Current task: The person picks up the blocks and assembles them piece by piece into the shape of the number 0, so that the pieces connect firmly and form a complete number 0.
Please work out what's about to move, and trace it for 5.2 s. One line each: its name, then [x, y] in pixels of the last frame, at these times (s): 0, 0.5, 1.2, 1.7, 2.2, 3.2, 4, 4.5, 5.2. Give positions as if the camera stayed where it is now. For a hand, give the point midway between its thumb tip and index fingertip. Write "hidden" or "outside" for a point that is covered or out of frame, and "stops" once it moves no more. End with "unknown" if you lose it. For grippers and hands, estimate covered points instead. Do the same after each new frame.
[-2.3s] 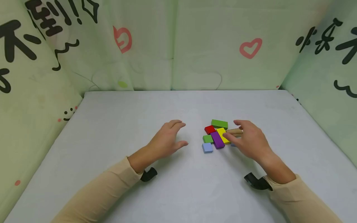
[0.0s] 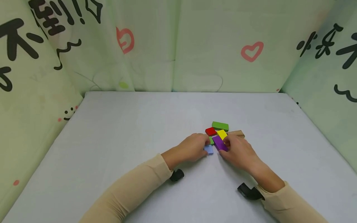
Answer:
purple rectangular block: [220, 144] [222, 149] [223, 151] [224, 152] [225, 155] [224, 162] [221, 166] [218, 165] [218, 164]
left hand: [213, 149] [212, 150] [212, 149] [213, 147] [212, 149] [210, 154] [210, 156] [209, 156] [211, 153]
right hand: [225, 147] [228, 152] [228, 152] [229, 153] [229, 154] [228, 161] [226, 165] [223, 163] [223, 163]

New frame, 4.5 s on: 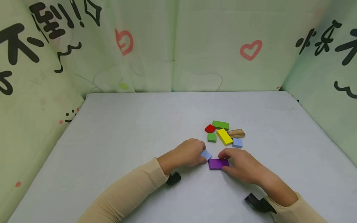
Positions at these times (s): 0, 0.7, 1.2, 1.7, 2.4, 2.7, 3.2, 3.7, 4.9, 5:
left hand: [209, 155] [211, 152] [216, 156] stops
right hand: [223, 162] [223, 162] [223, 162] [228, 154] [239, 144] [240, 143] [242, 142] [243, 141] stops

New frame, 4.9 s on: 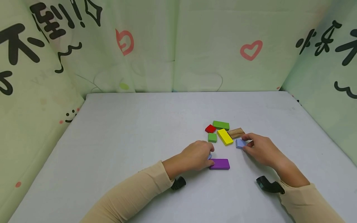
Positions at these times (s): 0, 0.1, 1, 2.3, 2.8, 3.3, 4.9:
light blue square block: [241, 144] [241, 144] [239, 144] [234, 150] [231, 153] [230, 154] [229, 155]
right hand: [245, 143] [245, 143] [244, 144] [239, 150] [236, 153] [235, 154] [234, 156]

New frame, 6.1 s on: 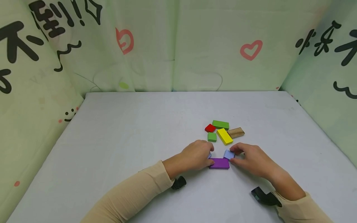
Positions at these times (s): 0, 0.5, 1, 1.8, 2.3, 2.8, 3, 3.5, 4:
right hand: [233, 155] [233, 155] [232, 154] [232, 139] [230, 136] stops

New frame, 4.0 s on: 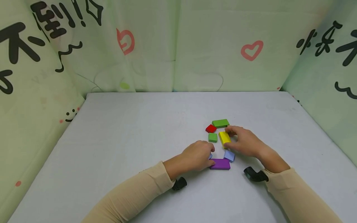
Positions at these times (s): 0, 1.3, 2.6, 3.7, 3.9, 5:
yellow rectangular block: [225, 139] [227, 139] [233, 142] [231, 141] stops
right hand: [228, 136] [230, 136] [235, 139] [233, 140] stops

